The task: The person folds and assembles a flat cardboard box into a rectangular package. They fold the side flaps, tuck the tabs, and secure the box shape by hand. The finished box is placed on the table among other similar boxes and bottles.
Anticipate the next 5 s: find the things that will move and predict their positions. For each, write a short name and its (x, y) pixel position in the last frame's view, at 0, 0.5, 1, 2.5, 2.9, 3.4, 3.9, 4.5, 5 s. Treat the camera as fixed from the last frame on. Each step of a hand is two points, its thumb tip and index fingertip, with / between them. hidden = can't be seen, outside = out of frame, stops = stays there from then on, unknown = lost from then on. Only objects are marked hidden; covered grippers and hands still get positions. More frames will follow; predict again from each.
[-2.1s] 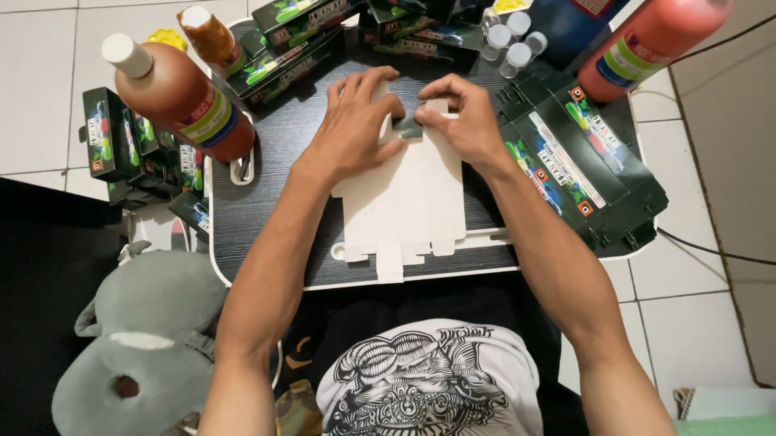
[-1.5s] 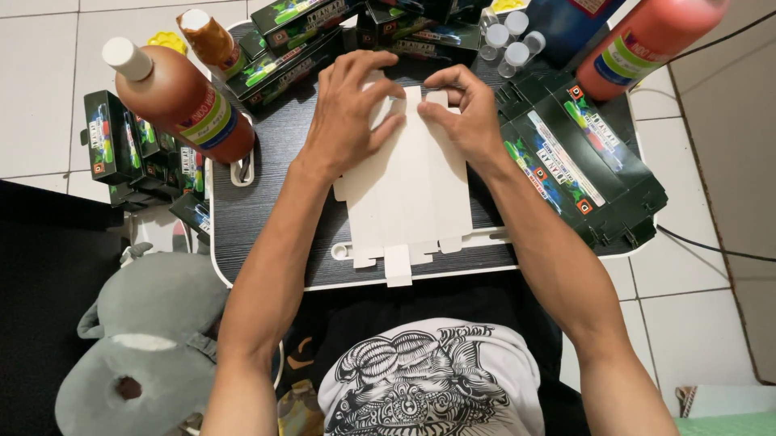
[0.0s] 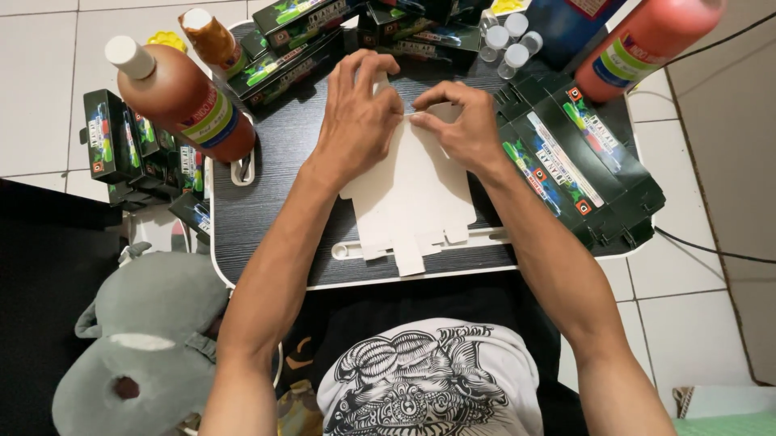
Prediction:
left hand: (395, 107)/(391, 111) (397, 122)/(389, 85) (397, 113)/(388, 108) (393, 106)/(391, 74) (401, 95)/(391, 113) (404, 116)/(395, 105) (400, 113)/(399, 101) (387, 103)/(381, 91) (389, 102)/(382, 91)
right hand: (408, 117)/(415, 106) (423, 102)/(427, 101) (413, 109)/(419, 90) (418, 109)/(443, 61) (426, 106)/(435, 87) (412, 108)/(412, 103) (408, 118)/(413, 116) (397, 147)/(401, 126) (396, 138)/(398, 116)

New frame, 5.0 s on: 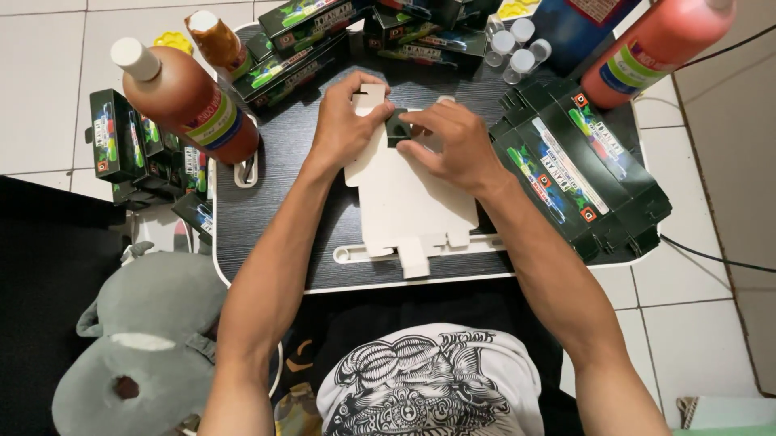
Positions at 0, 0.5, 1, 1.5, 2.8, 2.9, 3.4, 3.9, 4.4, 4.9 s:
left hand: (393, 105)/(386, 95) (393, 104)/(387, 99) (407, 127)/(396, 77) (404, 121)/(390, 79) (390, 105)/(391, 94) (390, 102)/(393, 95) (385, 85)/(386, 90) (392, 101)/(383, 98) (393, 96)/(389, 102) (391, 87)/(372, 73)
right hand: (400, 142)/(402, 120) (403, 134)/(402, 126) (405, 123)/(420, 123) (414, 121)/(430, 108) (410, 103)/(408, 98) (409, 103)/(408, 99) (411, 104)/(412, 97) (408, 101)/(409, 95) stops

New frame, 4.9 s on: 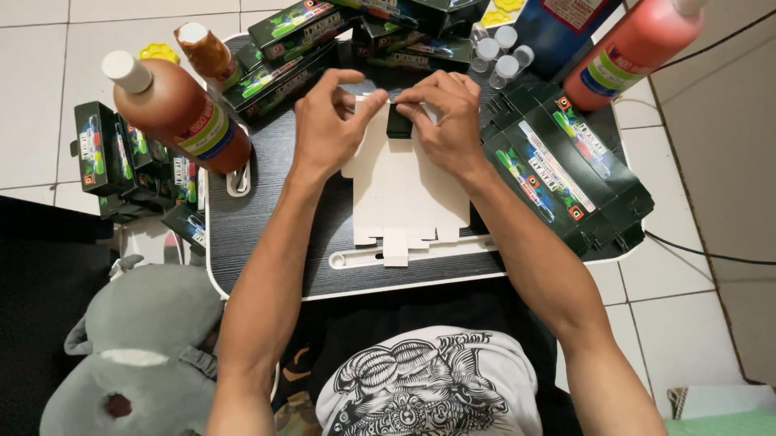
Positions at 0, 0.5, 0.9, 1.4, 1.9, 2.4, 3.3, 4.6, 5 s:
folding cardboard box, dark green print with white inside: (407, 174) (384, 165) (392, 167) (402, 161) (405, 154) (414, 130) (425, 135) (430, 126) (424, 137)
left hand: (383, 95)/(363, 82) (352, 79)/(340, 57) (353, 82)/(354, 61) (357, 86)/(348, 78) (378, 97)/(357, 58) (381, 112)/(391, 103) (403, 112)/(378, 73) (435, 137)/(417, 119) (403, 141)/(395, 125)
right hand: (395, 104)/(397, 99) (424, 104)/(442, 78) (414, 114)/(434, 85) (426, 108)/(428, 106) (435, 111)/(439, 68) (445, 99)/(444, 85) (427, 95)/(420, 67) (461, 72)/(438, 68) (443, 111)/(460, 77)

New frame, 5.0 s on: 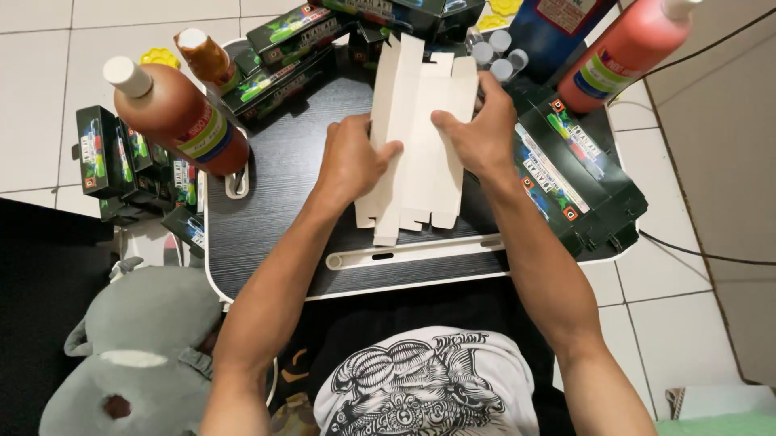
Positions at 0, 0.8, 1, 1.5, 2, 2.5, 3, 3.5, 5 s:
folding cardboard box, dark green print with white inside: (418, 139) (431, 156) (433, 163) (432, 166) (431, 169) (430, 179) (432, 176) (436, 167) (395, 112)
left hand: (398, 144)/(390, 128) (406, 117)/(389, 72) (401, 116)/(395, 81) (412, 120)/(399, 79) (411, 117)/(408, 86) (419, 124)/(414, 103) (413, 123)/(413, 96) (402, 131)/(398, 115) (393, 154)/(377, 133)
right hand: (437, 114)/(454, 81) (444, 109)/(440, 81) (440, 96)/(450, 97) (436, 97)/(442, 90) (430, 97)/(435, 92) (419, 107)/(418, 107) (428, 96)/(440, 90) (437, 87)/(443, 83) (392, 142)/(401, 136)

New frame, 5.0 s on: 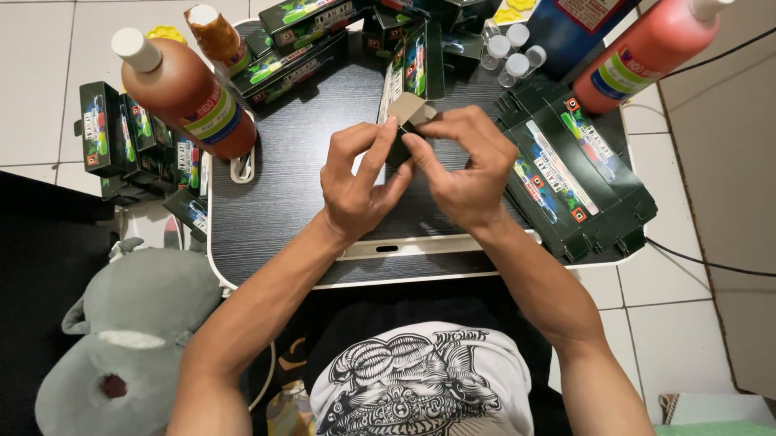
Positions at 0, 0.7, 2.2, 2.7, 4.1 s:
folding cardboard box, dark green print with white inside: (413, 99) (421, 96) (433, 150) (434, 158) (431, 160)
left hand: (408, 144)/(393, 120) (415, 152)/(395, 131) (397, 129)/(379, 88) (442, 183)/(403, 103) (415, 177)/(407, 120)
right hand: (408, 131)/(418, 125) (402, 139)/(407, 143) (444, 105)/(434, 75) (422, 188)/(438, 104) (445, 144)/(430, 158)

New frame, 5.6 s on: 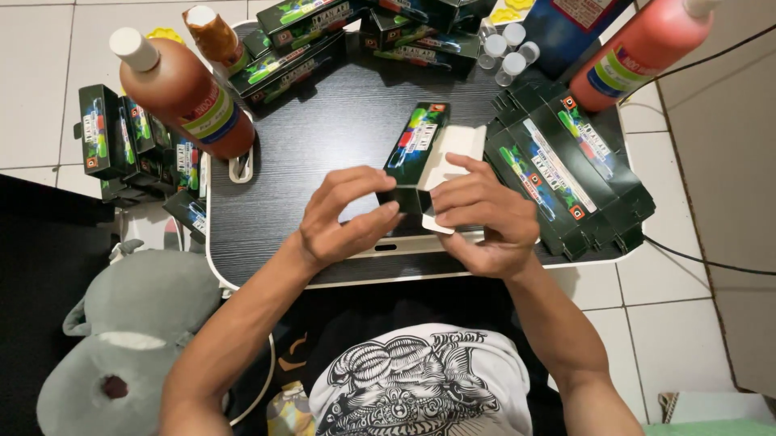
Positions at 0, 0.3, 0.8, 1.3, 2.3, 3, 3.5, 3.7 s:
folding cardboard box, dark green print with white inside: (429, 161) (418, 156) (407, 144) (397, 140) (388, 133) (381, 123) (394, 132) (396, 132)
left hand: (403, 206)/(401, 207) (399, 225)/(404, 220) (401, 212)/(404, 215) (400, 206)/(396, 214) (347, 109)/(326, 88) (315, 111)/(297, 87) (333, 123)/(317, 100) (331, 128)/(322, 100)
right hand: (429, 221)/(436, 223) (430, 195)/(440, 190) (410, 200)/(414, 198) (401, 201)/(409, 196) (410, 194)/(418, 195) (448, 135)/(464, 114) (473, 132)/(468, 89) (461, 122)/(464, 80)

